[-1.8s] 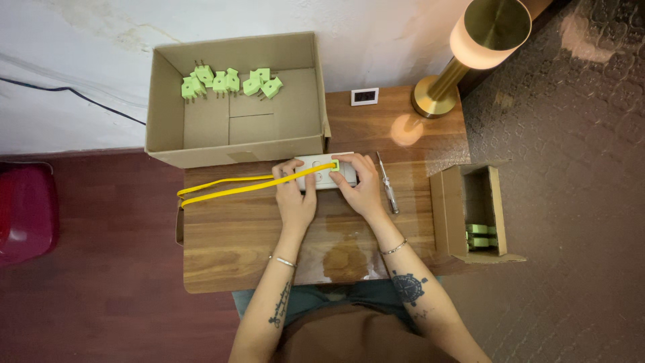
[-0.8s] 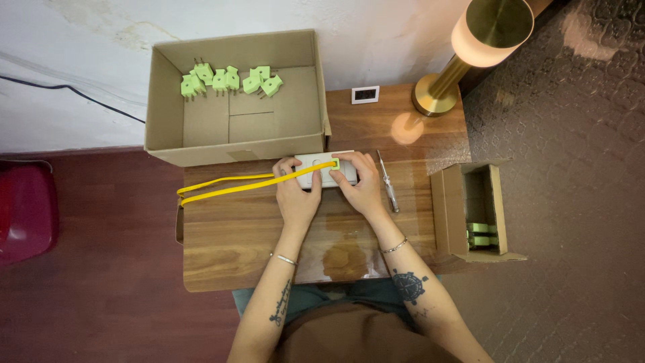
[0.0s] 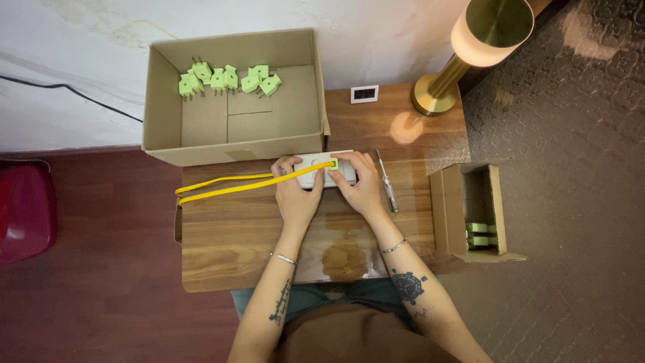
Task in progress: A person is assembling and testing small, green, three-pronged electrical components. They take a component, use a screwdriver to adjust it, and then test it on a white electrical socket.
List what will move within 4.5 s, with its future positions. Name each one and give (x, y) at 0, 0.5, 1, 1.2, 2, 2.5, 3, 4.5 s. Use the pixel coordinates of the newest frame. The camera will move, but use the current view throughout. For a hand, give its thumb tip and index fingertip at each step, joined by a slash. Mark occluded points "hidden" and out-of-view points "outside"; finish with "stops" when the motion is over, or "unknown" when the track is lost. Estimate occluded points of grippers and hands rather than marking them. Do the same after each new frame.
left hand: (322, 172)/(301, 164) (323, 171)/(301, 162) (332, 178)/(316, 156) stops

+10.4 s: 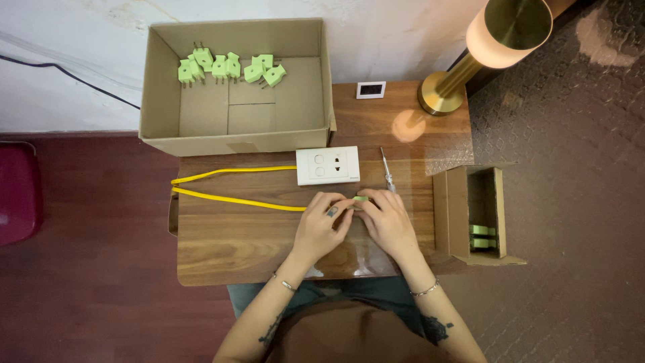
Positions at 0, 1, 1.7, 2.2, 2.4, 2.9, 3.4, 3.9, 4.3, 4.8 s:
clear-handled screwdriver: (388, 177) (389, 179) (387, 197) (379, 196) (376, 196) (367, 193) (374, 194) (372, 195) (366, 194) (363, 204)
left hand: (349, 208)/(353, 204) (363, 212)/(355, 198) stops
right hand: (358, 211)/(358, 207) (387, 193)/(398, 195) (381, 193)/(390, 193) (371, 194)/(378, 192) (366, 195)/(375, 191) (360, 196)/(362, 191) (374, 198)/(365, 185) (364, 196)/(370, 191) (366, 197)/(358, 180) (362, 203)/(358, 203)

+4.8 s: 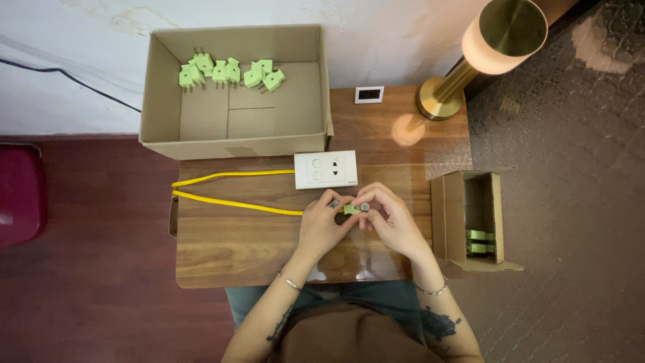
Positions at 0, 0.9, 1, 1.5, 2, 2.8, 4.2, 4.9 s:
right hand: (360, 207)/(356, 207) (361, 205)/(353, 186) (355, 211)/(355, 188) (355, 206)/(350, 197) (354, 210)/(360, 200) stops

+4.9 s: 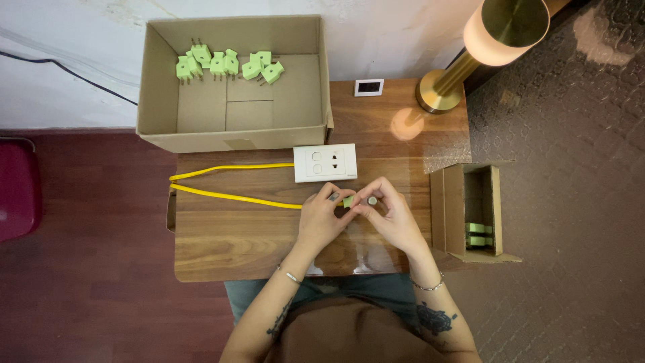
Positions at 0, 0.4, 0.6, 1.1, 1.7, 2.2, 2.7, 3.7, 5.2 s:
clear-handled screwdriver: (367, 201) (364, 195) (366, 194) (366, 196) (370, 197) (365, 191) (371, 198) (369, 192) (391, 166)
right hand: (354, 207)/(361, 195) (365, 196)/(353, 185) (356, 205)/(356, 178) (361, 198)/(356, 191) (356, 202)/(364, 191) (366, 196)/(358, 176) (355, 204)/(365, 198) (367, 195)/(364, 182) (376, 203)/(372, 194)

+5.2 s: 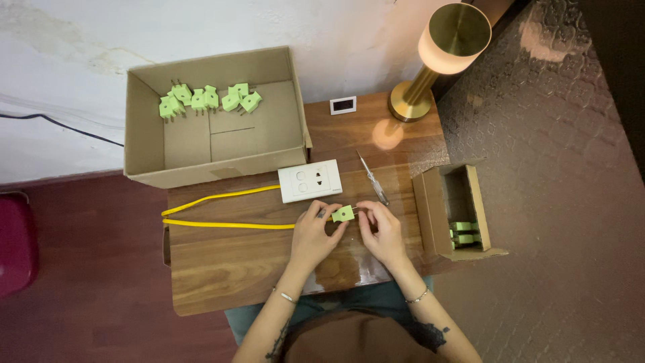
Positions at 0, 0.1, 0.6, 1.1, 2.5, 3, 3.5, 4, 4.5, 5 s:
left hand: (346, 224)/(341, 208) (344, 224)/(339, 208) (344, 226)/(341, 210) (341, 231)/(341, 215) (327, 231)/(328, 227) stops
right hand: (362, 214)/(357, 207) (363, 212)/(359, 204) (365, 211)/(361, 203) (347, 226)/(348, 215) (351, 220)/(353, 203) (360, 211)/(353, 197) (358, 211)/(350, 207) (357, 211)/(350, 206) (357, 209)/(351, 204) (362, 214)/(357, 212)

